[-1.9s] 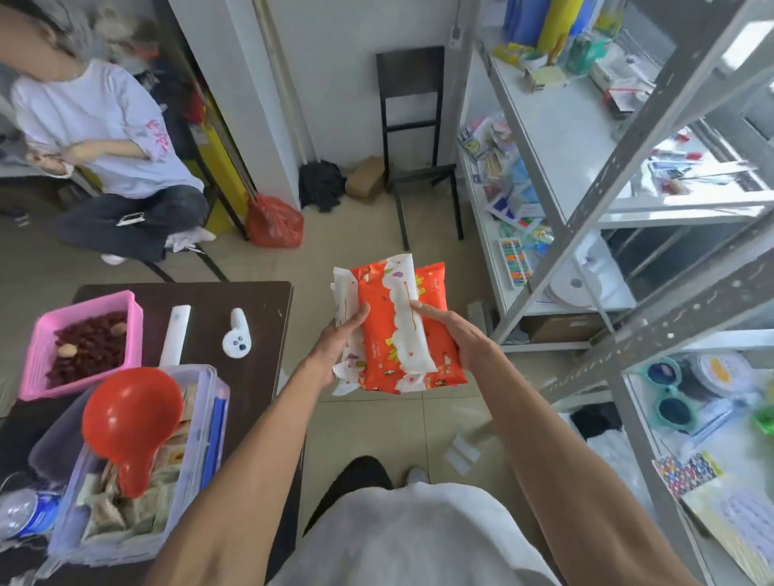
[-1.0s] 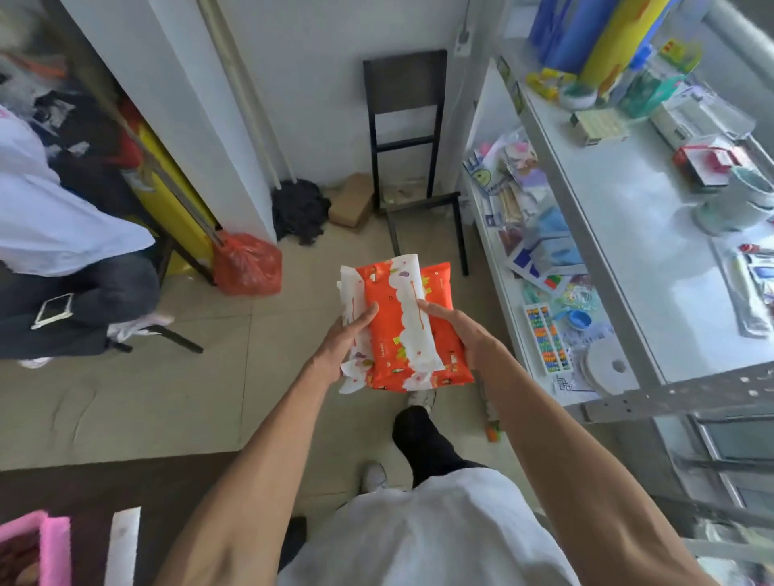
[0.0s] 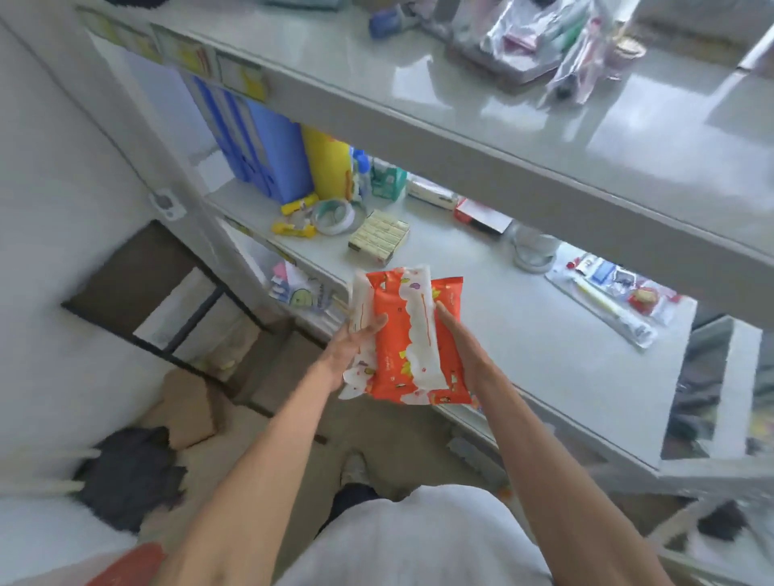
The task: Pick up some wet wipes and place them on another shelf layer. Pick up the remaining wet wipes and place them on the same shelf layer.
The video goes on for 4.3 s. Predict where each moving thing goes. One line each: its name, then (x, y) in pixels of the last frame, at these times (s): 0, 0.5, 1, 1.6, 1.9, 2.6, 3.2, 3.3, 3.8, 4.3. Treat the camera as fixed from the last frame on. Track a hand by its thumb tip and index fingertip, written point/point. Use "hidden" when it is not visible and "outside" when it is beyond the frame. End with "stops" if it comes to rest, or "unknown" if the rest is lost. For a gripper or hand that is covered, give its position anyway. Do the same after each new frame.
orange and white wet wipe packs: (406, 337) (480, 312) (472, 310) (480, 304) (479, 301) (525, 330) stops
left hand: (388, 320)/(384, 315) (470, 263)/(456, 279) (449, 270)/(442, 255) (479, 284)/(469, 258) (518, 322)/(530, 312) outside outside outside outside outside
right hand: (433, 307)/(417, 320) (526, 291)/(511, 318) (511, 287)/(545, 294) (506, 294)/(530, 290) (557, 343)/(556, 344) outside outside outside outside unknown

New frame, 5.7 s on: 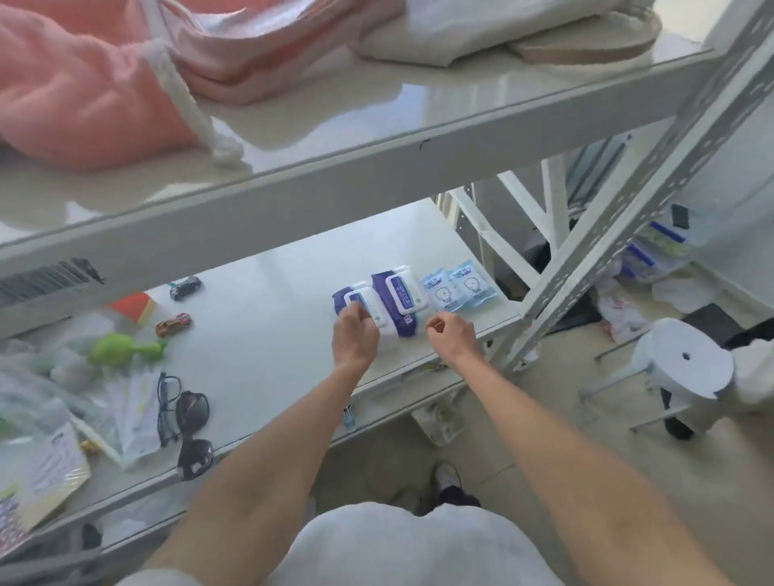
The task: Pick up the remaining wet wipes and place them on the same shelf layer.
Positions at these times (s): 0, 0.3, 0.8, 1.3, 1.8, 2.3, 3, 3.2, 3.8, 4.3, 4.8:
purple and white wet wipe pack: (366, 312) (364, 318) (343, 341) (244, 511) outside outside outside outside outside outside outside
purple and white wet wipe pack: (404, 297) (401, 299) (379, 319) (269, 438) outside outside outside outside outside outside outside
left hand: (362, 324)/(367, 324) (362, 305)/(342, 330) (350, 337)/(343, 342) (245, 494)/(236, 494) outside outside outside outside outside outside outside
right hand: (431, 330)/(428, 332) (419, 300)/(430, 295) (365, 314)/(377, 317) (254, 455)/(250, 450) outside outside outside outside outside outside outside

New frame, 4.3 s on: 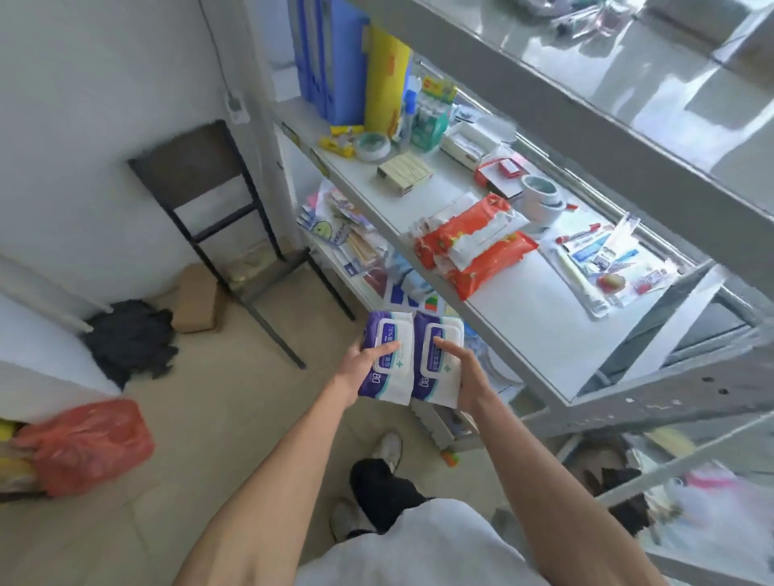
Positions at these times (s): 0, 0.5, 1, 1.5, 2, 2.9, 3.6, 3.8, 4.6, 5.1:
purple and white wet wipe pack: (388, 356) (507, 299) (512, 280) (514, 282) (506, 286) stops
purple and white wet wipe pack: (438, 359) (545, 325) (541, 317) stops
left hand: (403, 349)/(394, 345) (531, 288)/(506, 278) (522, 288)/(543, 260) (534, 294)/(533, 266) (565, 429)/(560, 431) outside outside outside outside outside
right hand: (429, 347)/(422, 349) (560, 297)/(562, 320) (563, 307)/(572, 321) (556, 307)/(579, 318) (569, 448)/(555, 441) outside outside outside outside outside

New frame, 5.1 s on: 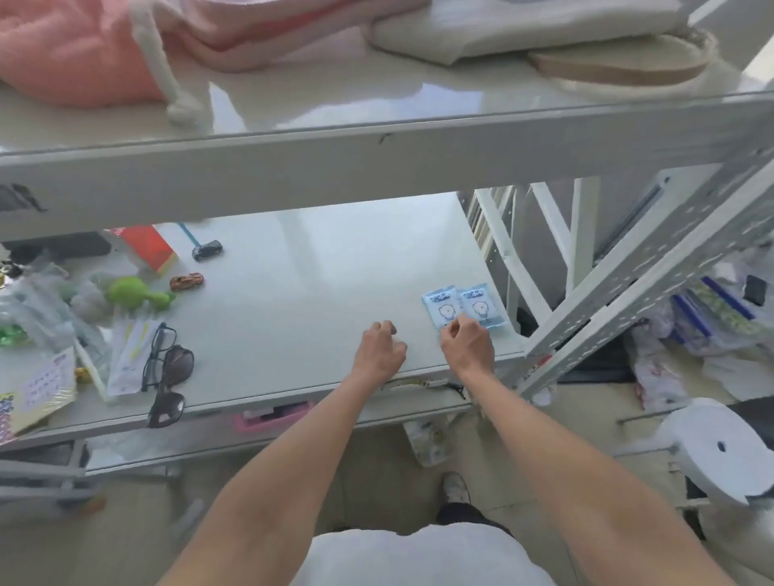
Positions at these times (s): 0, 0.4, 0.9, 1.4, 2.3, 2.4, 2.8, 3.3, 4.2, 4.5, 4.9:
small light blue wipe packets: (463, 307) (463, 305) (442, 310) (299, 407) outside outside outside outside outside outside outside
left hand: (397, 343)/(393, 336) (452, 315)/(434, 318) (449, 320)/(440, 327) (286, 390)/(288, 399) outside outside outside outside outside outside outside
right hand: (447, 329)/(449, 337) (479, 318)/(481, 305) (444, 318)/(465, 311) (292, 415)/(300, 419) outside outside outside outside outside outside outside

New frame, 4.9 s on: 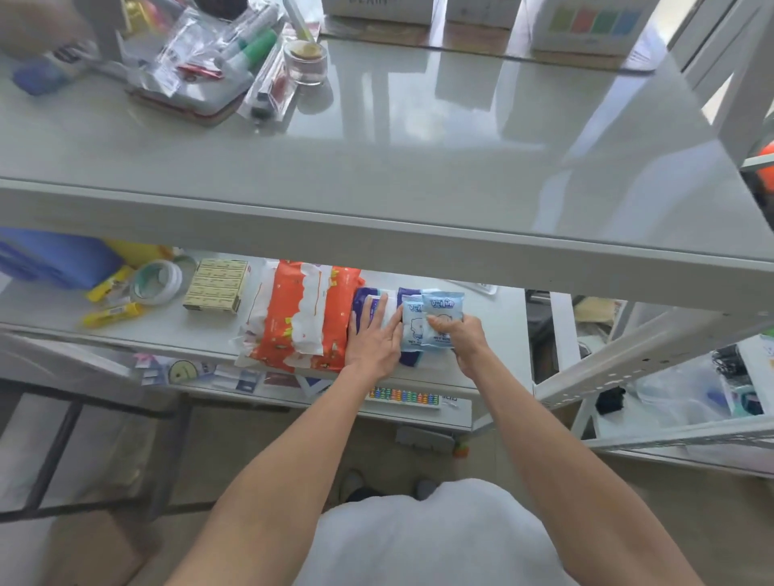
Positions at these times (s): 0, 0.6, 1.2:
small light blue wipe packets: (433, 320) (489, 345) (491, 347)
left hand: (398, 323)/(398, 299) (472, 358)/(470, 328) (475, 358)/(476, 326)
right hand: (426, 323)/(428, 318) (483, 342)/(490, 342) (507, 346)/(523, 343)

